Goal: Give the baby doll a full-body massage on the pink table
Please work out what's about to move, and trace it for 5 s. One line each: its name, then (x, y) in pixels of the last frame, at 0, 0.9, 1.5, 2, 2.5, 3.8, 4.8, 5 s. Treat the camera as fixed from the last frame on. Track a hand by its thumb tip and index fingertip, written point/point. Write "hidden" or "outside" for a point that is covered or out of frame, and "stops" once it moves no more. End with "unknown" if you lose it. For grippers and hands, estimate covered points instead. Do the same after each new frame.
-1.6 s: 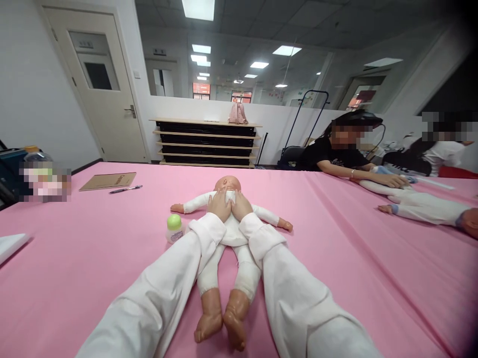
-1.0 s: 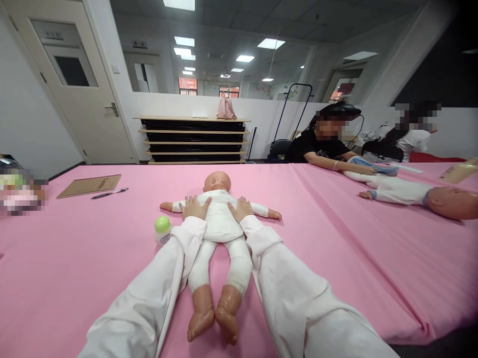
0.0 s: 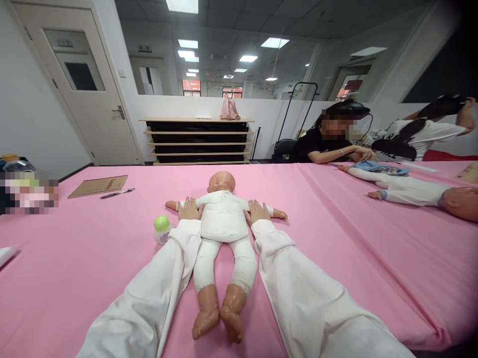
left hand: (202, 204)/(195, 199) (217, 274)/(228, 264) (218, 264)/(225, 253) (220, 277)/(226, 279) (215, 257)/(223, 251) (222, 284)/(227, 282) (217, 278)/(223, 273) (218, 262)/(222, 249)
right hand: (245, 210)/(250, 201) (228, 294)/(217, 267) (237, 258)/(225, 254) (240, 279)/(223, 271) (245, 252)/(230, 245) (245, 276)/(227, 274) (251, 264)/(231, 257) (241, 252)/(229, 246)

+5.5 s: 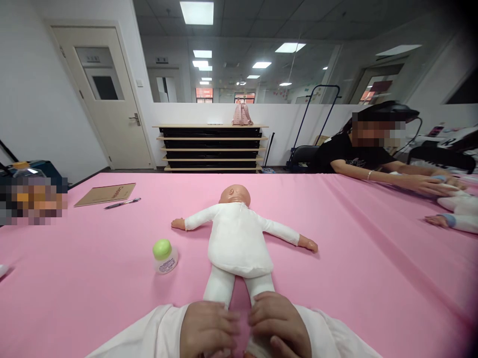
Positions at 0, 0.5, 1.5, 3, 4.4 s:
left hand: (229, 354)/(240, 344) (231, 350)/(241, 346) (223, 333)/(235, 328) (220, 320)/(234, 316) (220, 346)/(234, 354)
right hand: (271, 342)/(250, 333) (261, 347)/(241, 333) (265, 312)/(245, 303) (266, 322)/(246, 302) (279, 340)/(251, 335)

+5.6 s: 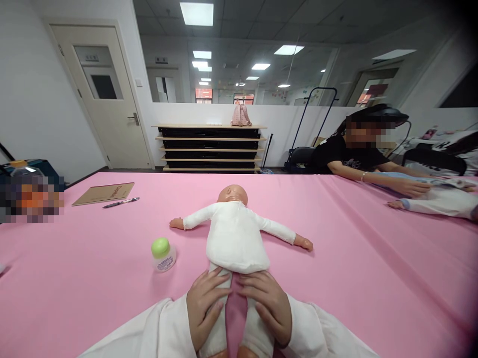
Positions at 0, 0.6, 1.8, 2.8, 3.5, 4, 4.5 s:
left hand: (224, 302)/(233, 292) (221, 299)/(231, 288) (221, 325)/(230, 337) (220, 301)/(230, 279) (213, 355)/outside (224, 309)/(236, 295) unknown
right hand: (254, 308)/(237, 292) (257, 297)/(241, 283) (266, 352)/(237, 327) (257, 316)/(238, 286) outside/(238, 346) (252, 322)/(234, 300) outside/(243, 349)

